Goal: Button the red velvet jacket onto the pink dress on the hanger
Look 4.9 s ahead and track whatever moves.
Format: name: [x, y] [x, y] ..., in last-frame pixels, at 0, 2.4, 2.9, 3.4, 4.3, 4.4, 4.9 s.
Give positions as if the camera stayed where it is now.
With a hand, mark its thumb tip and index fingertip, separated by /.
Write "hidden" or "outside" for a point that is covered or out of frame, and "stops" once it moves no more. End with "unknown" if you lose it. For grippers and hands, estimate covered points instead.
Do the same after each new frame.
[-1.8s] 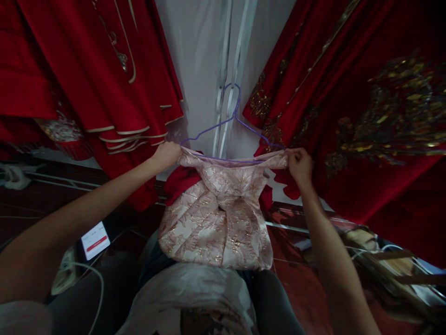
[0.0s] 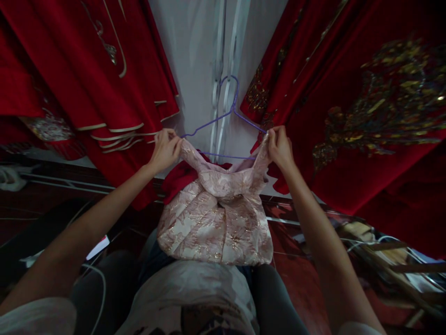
pink brocade dress: [219, 208] [221, 208] [220, 210] [216, 229] stops
red velvet jacket: [178, 181] [189, 163] [196, 162] [199, 164] [208, 157] [209, 155] [222, 161]
purple wire hanger: [229, 128] [229, 127] [227, 127] [225, 128] [226, 125] [227, 124] [228, 110]
left hand: [182, 145]/[182, 145] [209, 116]/[206, 120] [212, 126]/[209, 130] [211, 130]/[208, 132] [210, 135]/[208, 134] [211, 135]/[210, 134] [215, 135]/[213, 134]
right hand: [271, 130]/[269, 132] [266, 136]/[271, 142] [235, 148]/[237, 153] unknown

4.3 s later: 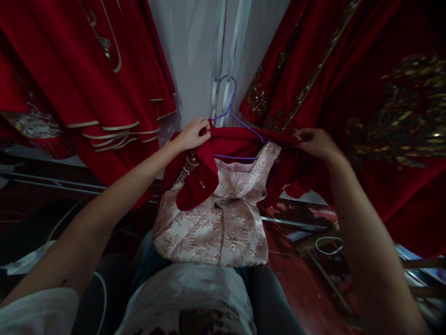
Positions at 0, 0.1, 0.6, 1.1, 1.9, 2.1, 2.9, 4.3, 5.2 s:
red velvet jacket: [209, 158] [211, 156] [222, 162] stops
purple wire hanger: [227, 126] [228, 125] [231, 111] stops
left hand: [209, 135]/[208, 134] [211, 135]/[210, 134] [215, 135]/[213, 134] [220, 160]/[219, 162] [219, 161]/[218, 156] [222, 166]/[218, 157] [223, 165]/[222, 153] [225, 192]/[222, 188] [200, 176]/[195, 171]
right hand: [294, 143]/[292, 138] [292, 149]/[288, 146] [233, 159]/[232, 151] [228, 164]/[234, 154] [227, 160]/[230, 157] [225, 161]/[230, 159] [225, 163]/[230, 159] [234, 176]/[242, 174] [209, 176]/[210, 174]

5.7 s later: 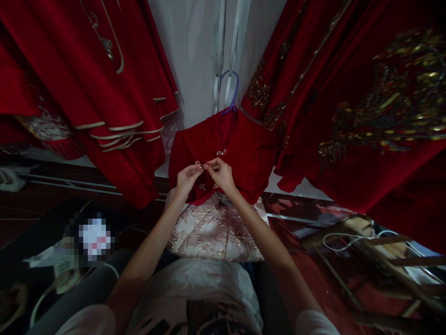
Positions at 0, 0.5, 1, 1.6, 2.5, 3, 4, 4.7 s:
left hand: [203, 171]/[200, 166] [202, 170]/[200, 167] [201, 186]/[204, 182] [202, 191]/[205, 190] [203, 193]/[204, 190] [200, 194]/[201, 188] [204, 192]/[204, 190] [202, 171]/[204, 169]
right hand: [206, 166]/[207, 165] [205, 166]/[205, 166] [221, 181]/[218, 181] [213, 195]/[218, 193] [207, 189]/[211, 190] [212, 188]/[212, 187] [208, 193]/[210, 191] [223, 204]/[220, 199]

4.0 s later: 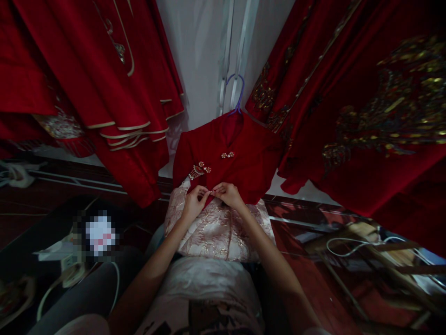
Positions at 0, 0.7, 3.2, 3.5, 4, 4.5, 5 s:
pink brocade dress: [217, 230] [217, 230] [217, 230] [225, 205] stops
red velvet jacket: [227, 156] [228, 157] [221, 143] [186, 167] stops
purple wire hanger: [237, 108] [237, 108] [237, 108] [237, 108] [237, 108] [233, 125] [230, 127]
left hand: [208, 192]/[208, 190] [207, 171]/[209, 170] [204, 140]/[200, 139] [198, 136]/[198, 139] [181, 158]/[176, 159] [227, 167]/[228, 168] [223, 171]/[223, 172]
right hand: [212, 193]/[214, 191] [227, 204]/[224, 199] [271, 130]/[274, 145] [280, 139]/[277, 141] [288, 159]/[286, 161] [280, 156]/[277, 157] [308, 155]/[306, 156]

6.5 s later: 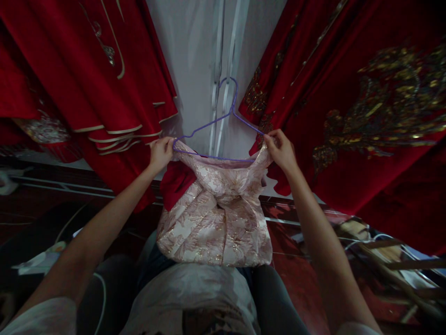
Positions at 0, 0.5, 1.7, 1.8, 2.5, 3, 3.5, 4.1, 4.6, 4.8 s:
pink brocade dress: [218, 210] [218, 211] [219, 210] [219, 210] [218, 213] [214, 233] stops
red velvet jacket: [176, 182] [176, 182] [171, 175] [172, 172] [194, 164] [201, 153] [213, 145] [218, 145] [225, 162] [224, 162]
purple wire hanger: [229, 128] [229, 129] [228, 129] [229, 128] [227, 130] [222, 132] [228, 113] stops
left hand: [173, 140]/[176, 142] [166, 149]/[169, 150] [179, 137]/[175, 145] [178, 129]/[177, 138] [209, 118]/[208, 127] [200, 124]/[198, 132] [191, 134]/[185, 133] [193, 151]/[190, 146] [223, 157]/[224, 150] [220, 162]/[224, 154]
right hand: [266, 136]/[267, 139] [266, 136]/[267, 140] [265, 137]/[267, 142] [265, 137]/[267, 142] [248, 149]/[255, 150] [230, 152]/[233, 147] [281, 127]/[279, 120] [283, 164]/[283, 151] [233, 159]/[233, 155] [224, 161]/[229, 154]

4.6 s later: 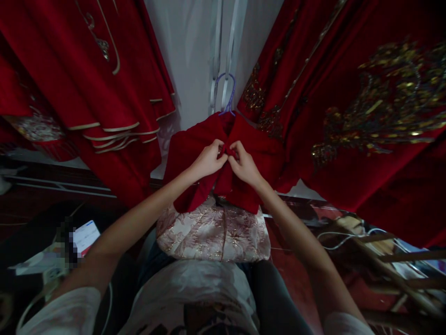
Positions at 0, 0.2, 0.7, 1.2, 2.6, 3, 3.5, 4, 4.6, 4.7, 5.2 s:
left hand: [223, 154]/[224, 148] [220, 160]/[223, 151] [218, 161]/[215, 158] [222, 163]/[223, 162] [224, 162]/[228, 160] [232, 176]/[234, 173] [200, 172]/[193, 167] [199, 169]/[198, 167] [201, 171]/[201, 167] [201, 171]/[201, 167] [199, 172]/[199, 170]
right hand: [233, 157]/[233, 153] [224, 159]/[229, 152] [226, 160]/[229, 155] [229, 159]/[227, 156] [229, 178]/[232, 153] [244, 179]/[248, 178] [212, 181]/[225, 180] [204, 174]/[206, 169] [204, 169]/[204, 165] stops

